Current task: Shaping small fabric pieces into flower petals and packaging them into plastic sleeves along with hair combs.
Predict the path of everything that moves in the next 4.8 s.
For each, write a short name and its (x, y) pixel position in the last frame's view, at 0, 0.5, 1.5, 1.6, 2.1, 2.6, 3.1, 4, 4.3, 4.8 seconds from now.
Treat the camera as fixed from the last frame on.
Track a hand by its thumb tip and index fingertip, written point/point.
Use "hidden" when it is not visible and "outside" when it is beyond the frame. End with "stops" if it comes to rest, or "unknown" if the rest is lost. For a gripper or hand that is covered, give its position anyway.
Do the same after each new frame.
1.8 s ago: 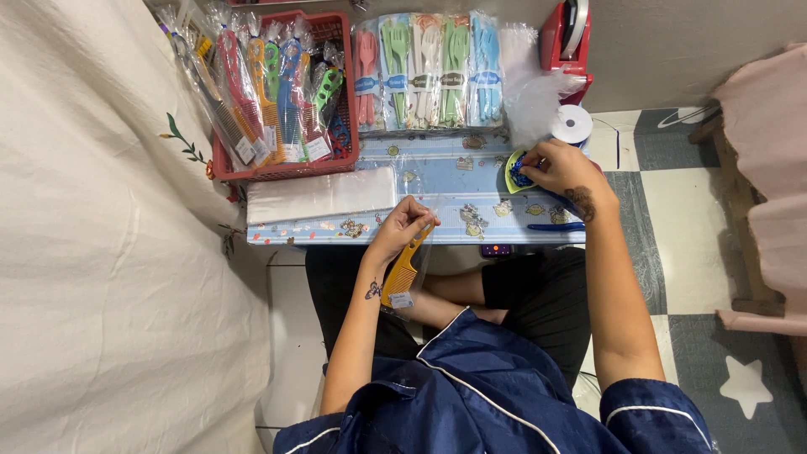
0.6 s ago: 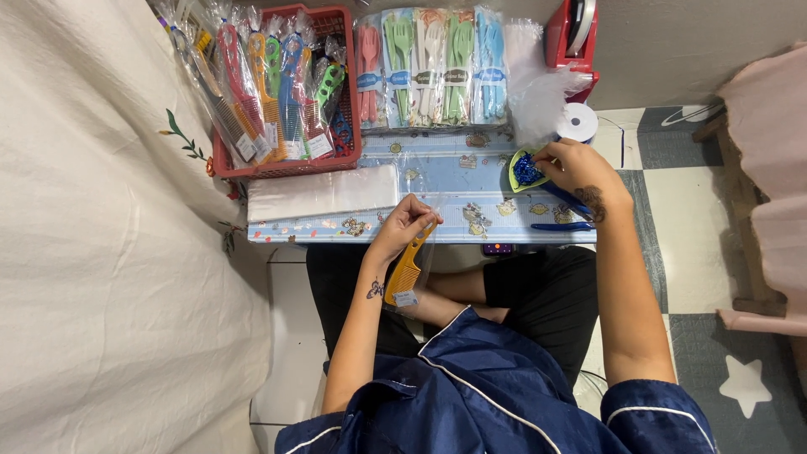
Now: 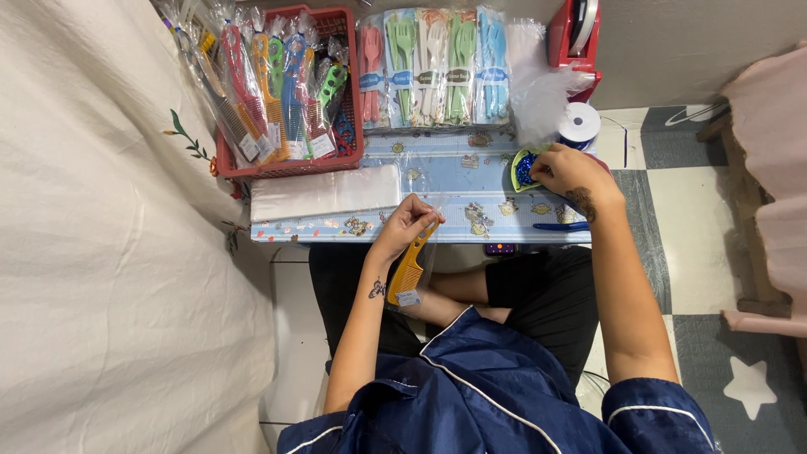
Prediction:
small blue twist tie: hidden hidden (531, 170) (516, 179) (442, 210) (440, 212) (438, 214) hidden hidden hidden
right hand: (537, 176)/(538, 174) (521, 194)/(521, 187) (534, 170)/(533, 155) (518, 178)/(516, 167) (453, 216)/(455, 210) (448, 219)/(450, 220) (450, 217)/(444, 211) (452, 221)/(454, 219) (450, 224)/(458, 223) (451, 219)/(458, 215)

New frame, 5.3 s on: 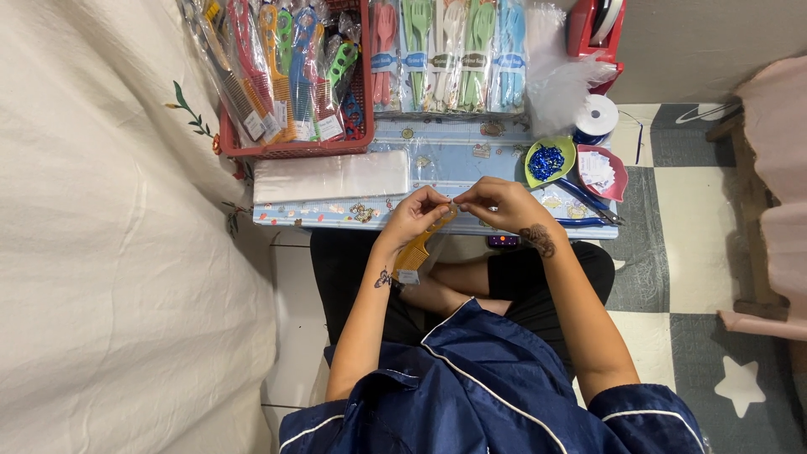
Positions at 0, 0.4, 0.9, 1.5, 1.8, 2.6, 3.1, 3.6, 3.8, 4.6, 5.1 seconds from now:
yellow comb in clear sleeve: (414, 252) (414, 252) (412, 258) (410, 259) (410, 262) (417, 278) (433, 275) (455, 272) (431, 298) (481, 251) (367, 275)
small blue twist tie: (453, 202) (455, 206) (451, 203) (451, 201) (450, 198) (456, 210) (464, 218) (473, 227) (484, 236) stops
left hand: (449, 210)/(448, 199) (452, 213)/(450, 203) (449, 210)/(447, 201) (446, 206)/(445, 198) (446, 206)/(445, 199) (451, 222)/(450, 215) (454, 227)/(463, 226) (450, 232)/(464, 224) (458, 231)/(493, 280) (477, 264)/(487, 241) (474, 243)/(487, 222)
right hand: (468, 208)/(463, 202) (464, 207)/(458, 201) (462, 202)/(457, 195) (458, 205)/(454, 196) (456, 202)/(453, 197) (463, 213)/(460, 217) (466, 221)/(462, 226) (482, 229)/(477, 227) (494, 233)/(489, 230) (514, 238)/(499, 226) (490, 238)/(493, 225)

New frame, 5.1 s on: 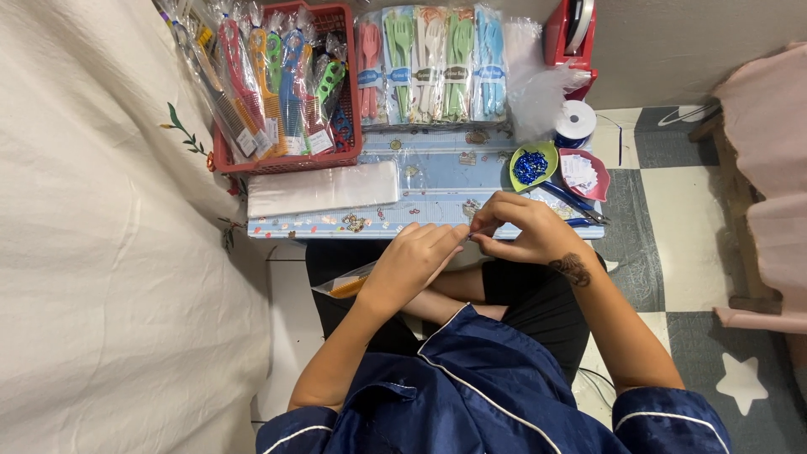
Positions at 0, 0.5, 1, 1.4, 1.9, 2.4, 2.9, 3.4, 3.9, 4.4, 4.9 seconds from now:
yellow comb in clear sleeve: (356, 282) (445, 253) (440, 295) (458, 299) (467, 305) (471, 308) (458, 266) (455, 300) (451, 317) (463, 324) (456, 318)
small blue twist tie: (470, 236) (467, 236) (459, 232) (454, 234) (455, 237) (463, 252) hidden hidden hidden hidden (456, 259)
left hand: (459, 247)/(471, 226) (460, 256)/(467, 231) (447, 240)/(457, 236) (449, 237)/(447, 237) (448, 241)/(451, 240) (448, 261)/(461, 256) (459, 265)/(465, 242) (453, 270)/(454, 265) (448, 268)/(451, 273) (457, 275)/(463, 275) (449, 258)/(453, 252)
right hand: (474, 242)/(476, 229) (475, 237)/(475, 232) (473, 235)/(469, 223) (464, 232)/(468, 229) (458, 236)/(465, 237) (468, 253)/(476, 252) (471, 257)/(474, 257) (467, 262)/(471, 263) (469, 259)/(470, 257) (471, 267)/(473, 260) (475, 302)/(429, 272)

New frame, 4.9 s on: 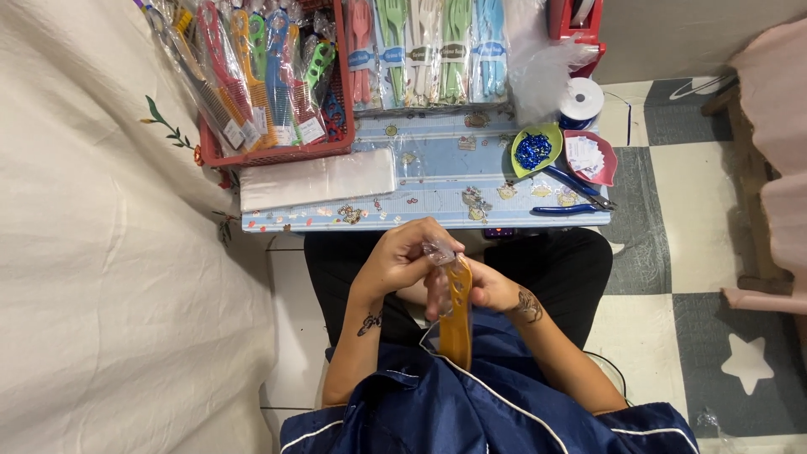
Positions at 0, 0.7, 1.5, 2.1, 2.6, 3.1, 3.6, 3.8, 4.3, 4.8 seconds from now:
yellow comb in clear sleeve: (455, 315) (481, 286) (496, 302) (505, 312) (502, 321) (498, 299) (490, 271) (475, 252) (475, 246) (253, 94)
small blue twist tie: (455, 255) (447, 254) (444, 254) (443, 253) (447, 242) (452, 233) (473, 192) (482, 182) hidden hidden
left hand: (448, 254)/(453, 248) (441, 257)/(446, 244) (436, 246)/(444, 243) (439, 254)/(439, 246) (439, 259)/(438, 256) (445, 263)/(457, 237) (447, 236)/(447, 218) (457, 281)/(456, 250) (460, 287)/(462, 259) (267, 167)/(256, 150)
right hand: (475, 299)/(429, 267) (467, 293)/(458, 266) (486, 270)/(457, 286) (479, 257)/(481, 294) (474, 265)/(468, 301) (478, 242)/(463, 278) (478, 208)/(472, 224) (492, 199)/(486, 199) (491, 198)/(480, 190) (471, 210)/(462, 208)

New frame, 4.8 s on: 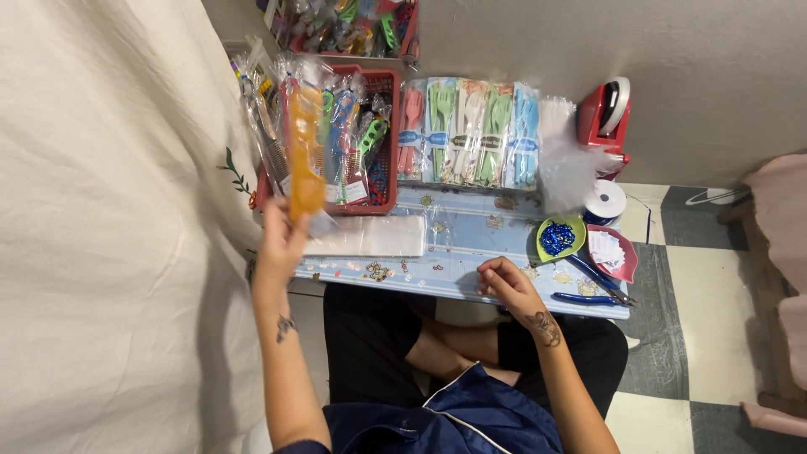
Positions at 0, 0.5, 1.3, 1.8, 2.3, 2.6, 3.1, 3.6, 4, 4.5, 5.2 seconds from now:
yellow comb in clear sleeve: (305, 154) (444, 289) (365, 158) (378, 125) (374, 124) (376, 112) (373, 120) stops
yellow comb in clear sleeve: hidden hidden hidden (306, 142) (305, 123) (315, 138) (306, 127) (316, 143) (316, 143) (322, 144) (322, 145)
bunch of sleeved colorful combs: (322, 136) (322, 136) (310, 140) (340, 126) (336, 123) (345, 129) stops
left hand: (308, 218)/(300, 202) (430, 326)/(426, 305) (303, 161)/(282, 141) (370, 188)/(364, 137) (333, 137)/(308, 121) (376, 153)/(348, 133) (345, 150)/(328, 124) (303, 173)/(303, 157) (298, 190)/(305, 176) (308, 182)/(315, 177) (330, 186)/(305, 161)
right hand: (489, 272)/(480, 270) (445, 285)/(441, 276) (378, 169)/(373, 134) (380, 167)/(367, 147) (383, 162)/(374, 151) (387, 154)/(374, 109) (388, 163)/(367, 155) (383, 153)/(364, 149) stops

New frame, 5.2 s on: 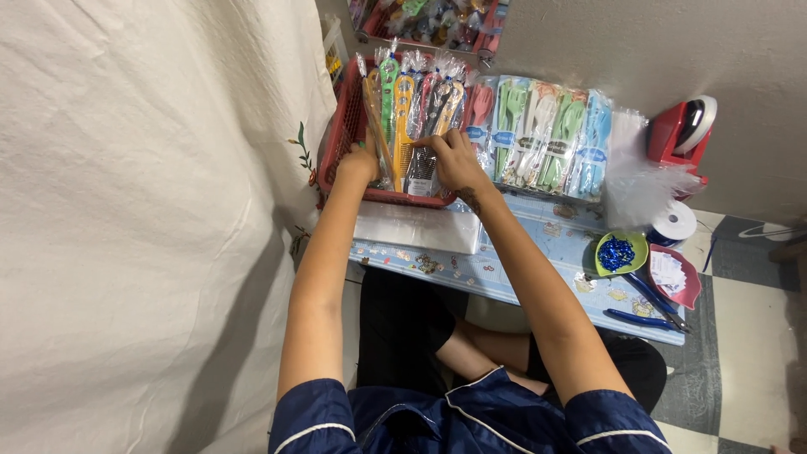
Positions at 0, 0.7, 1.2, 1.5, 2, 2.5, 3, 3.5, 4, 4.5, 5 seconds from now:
yellow comb in clear sleeve: (377, 129) (373, 138) (373, 128) (377, 121) (375, 121) (377, 113) (379, 109) (377, 109) (378, 116) (388, 123) (353, 117)
bunch of sleeved colorful combs: (414, 121) (410, 119) (412, 117) (412, 113) (417, 104) stops
stack of unwrapped green and red combs: hidden hidden hidden hidden hidden hidden hidden hidden (344, 137) (354, 115) (400, 141)
left hand: (379, 172)/(356, 143) (374, 170)/(355, 163) (374, 161)/(357, 134) (352, 138)/(355, 128) (368, 157)/(360, 131) (367, 156)/(349, 138) (365, 165)/(354, 156) (368, 168)/(352, 145) (339, 159)/(332, 120) (350, 145)/(337, 103) (376, 166)/(382, 133)
right hand: (441, 149)/(418, 141) (436, 151)/(415, 141) (399, 169)/(403, 141) (408, 167)/(414, 146) (410, 167)/(414, 143) (407, 165)/(414, 144) (406, 165)/(414, 142) (405, 168)/(414, 143) (406, 163)/(416, 144) (402, 153)/(415, 143) (415, 186)/(418, 164)

